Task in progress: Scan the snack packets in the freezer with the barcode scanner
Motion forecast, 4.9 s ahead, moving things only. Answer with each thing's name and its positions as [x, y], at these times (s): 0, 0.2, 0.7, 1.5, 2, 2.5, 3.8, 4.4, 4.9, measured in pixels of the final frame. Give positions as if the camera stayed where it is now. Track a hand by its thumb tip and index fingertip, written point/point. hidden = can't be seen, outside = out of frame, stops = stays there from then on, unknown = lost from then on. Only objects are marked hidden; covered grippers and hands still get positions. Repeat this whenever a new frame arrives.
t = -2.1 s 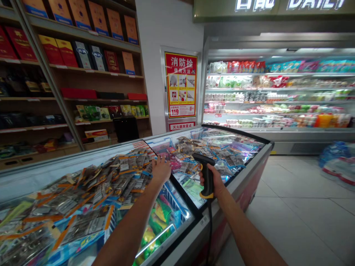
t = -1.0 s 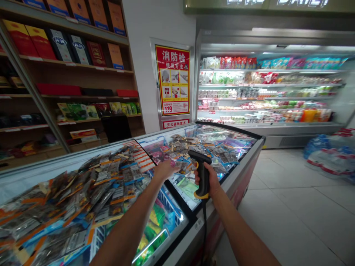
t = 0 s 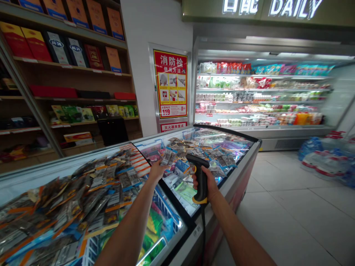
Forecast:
black and yellow barcode scanner: [201, 178] [200, 178] [202, 176] [208, 175] [206, 177] [203, 178] [210, 175] [212, 177] [206, 181]
small clear snack packet: [166, 158] [151, 158] hidden hidden hidden hidden hidden hidden hidden
orange-edged snack packet: hidden hidden hidden [194, 166] [192, 167] [179, 162] hidden hidden hidden
orange-edged snack packet: hidden hidden hidden hidden hidden hidden hidden [194, 169] [182, 163]
left hand: [167, 166]/[167, 163] [150, 165]/[149, 164] [136, 166]/[134, 158] [195, 173]/[188, 163] [193, 171]/[183, 162] [177, 167]/[178, 162] [143, 167]/[141, 159] [192, 175]/[187, 168] unknown
right hand: [201, 167]/[194, 170] [201, 166]/[194, 170] [203, 166]/[196, 169] [211, 166]/[204, 166] [207, 166]/[200, 168] [204, 167]/[196, 170] [212, 167]/[204, 168] [215, 168]/[206, 168] [207, 170]/[198, 172]

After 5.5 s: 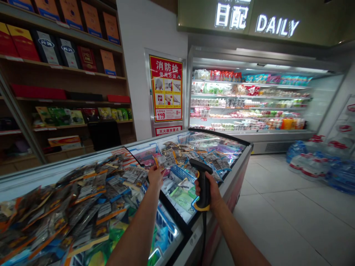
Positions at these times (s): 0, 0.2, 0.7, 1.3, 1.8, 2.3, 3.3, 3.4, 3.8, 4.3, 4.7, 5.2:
black and yellow barcode scanner: [203, 183] [203, 183] [202, 181] [196, 180] [203, 179] [203, 179] [200, 182] [200, 182] [201, 181] [204, 179] [208, 178] [212, 179]
orange-edged snack packet: [165, 160] [165, 160] [161, 160] [122, 163] hidden hidden hidden hidden hidden hidden hidden hidden
orange-edged snack packet: hidden hidden hidden hidden hidden hidden [164, 162] [164, 162] [163, 162] [140, 167] hidden hidden
left hand: [162, 166]/[159, 166] [162, 166]/[159, 166] [156, 166]/[154, 165] [121, 167]/[121, 163] [154, 165]/[154, 158] [174, 172]/[172, 167] [165, 168]/[164, 165] [165, 168]/[164, 165] [163, 167]/[162, 164] [137, 169]/[135, 160] [142, 169]/[141, 161] [191, 168]/[182, 165]
right hand: [204, 172]/[197, 175] [204, 172]/[197, 176] [203, 170]/[196, 174] [197, 169]/[191, 173] [204, 169]/[198, 171] [204, 168]/[198, 171] [200, 170]/[193, 174] [201, 170]/[194, 174] [202, 170]/[195, 173] [205, 170]/[198, 172] [211, 170]/[204, 172] [215, 171]/[208, 172]

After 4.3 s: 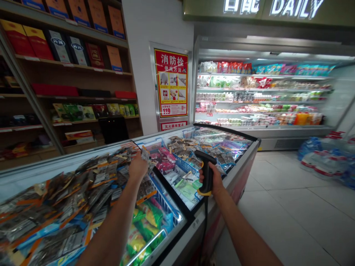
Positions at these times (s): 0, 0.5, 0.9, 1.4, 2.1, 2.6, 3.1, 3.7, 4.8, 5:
black and yellow barcode scanner: [207, 171] [211, 171] [216, 171] [212, 173] [206, 177] [206, 176] [207, 176] [209, 173] [206, 178] [206, 177]
blue-edged snack packet: hidden hidden hidden [186, 161] [164, 153] [161, 154] [138, 160] [127, 169] stops
left hand: [144, 160]/[142, 152] [149, 160]/[148, 153] [195, 161]/[187, 158] [181, 160]/[179, 157] [159, 154]/[157, 153] [154, 152]/[153, 151] [131, 154]/[134, 151] [167, 151]/[167, 148] [173, 156]/[174, 157] [175, 157]/[175, 156]
right hand: [208, 162]/[202, 164] [214, 163]/[208, 165] [218, 164]/[211, 165] [214, 164]/[207, 165] [205, 165]/[200, 170] [206, 165]/[200, 169] [207, 165]/[201, 169] [210, 163]/[204, 165] [206, 165]/[199, 169] [206, 164]/[199, 169]

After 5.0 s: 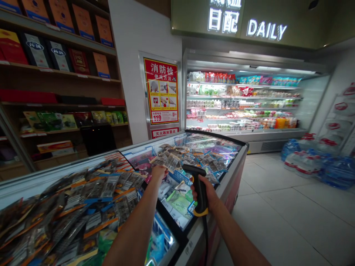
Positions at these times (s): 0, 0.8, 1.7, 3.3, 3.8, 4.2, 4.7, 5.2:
orange-edged snack packet: hidden hidden hidden [160, 164] [154, 165] [148, 166] [140, 168] hidden

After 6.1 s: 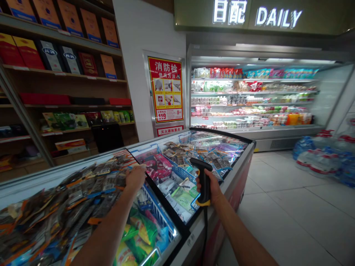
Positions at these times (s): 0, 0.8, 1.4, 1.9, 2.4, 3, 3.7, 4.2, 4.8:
black and yellow barcode scanner: [204, 181] [206, 179] [205, 179] [203, 180] [203, 181] [197, 183] [197, 184] [199, 182] [215, 177]
orange-edged snack packet: hidden hidden hidden hidden [174, 158] [167, 156] [166, 156] [155, 163] hidden
left hand: [141, 172]/[145, 171] [185, 165]/[178, 160] [183, 163]/[177, 162] [179, 163]/[177, 164] [170, 161]/[170, 161] [164, 162]/[164, 158] [164, 161]/[164, 157] [148, 165]/[150, 164] [145, 175]/[145, 170]
right hand: [204, 169]/[199, 173] [207, 168]/[201, 171] [206, 168]/[199, 171] [204, 168]/[197, 172] [202, 168]/[195, 172] [198, 170]/[192, 176] [197, 170]/[191, 175] [199, 170]/[194, 174] [216, 168]/[211, 172]

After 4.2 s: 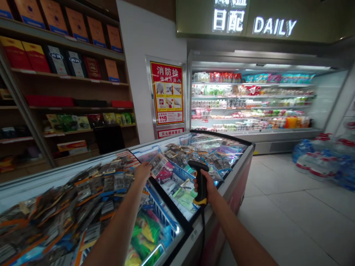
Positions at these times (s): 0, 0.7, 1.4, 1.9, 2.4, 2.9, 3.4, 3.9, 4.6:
black and yellow barcode scanner: [201, 181] [216, 177] [228, 178] [200, 178] [199, 179] [200, 179] [199, 179] [200, 179] [207, 176]
clear snack packet with dark contents: hidden hidden [211, 171] [173, 163] [174, 163] [175, 163] [174, 163] [168, 163] [150, 179]
left hand: [151, 165]/[153, 164] [148, 174]/[148, 169] [209, 179]/[205, 170] [170, 166]/[171, 164] [171, 166]/[171, 165] [171, 166]/[171, 165] [171, 166]/[170, 165] [163, 166]/[164, 163] [144, 177]/[148, 171]
right hand: [201, 169]/[196, 174] [217, 168]/[212, 171] [229, 168]/[223, 171] [202, 167]/[196, 171] [201, 168]/[194, 172] [202, 168]/[194, 171] [200, 168]/[194, 172] [201, 168]/[195, 172] [208, 168]/[203, 171]

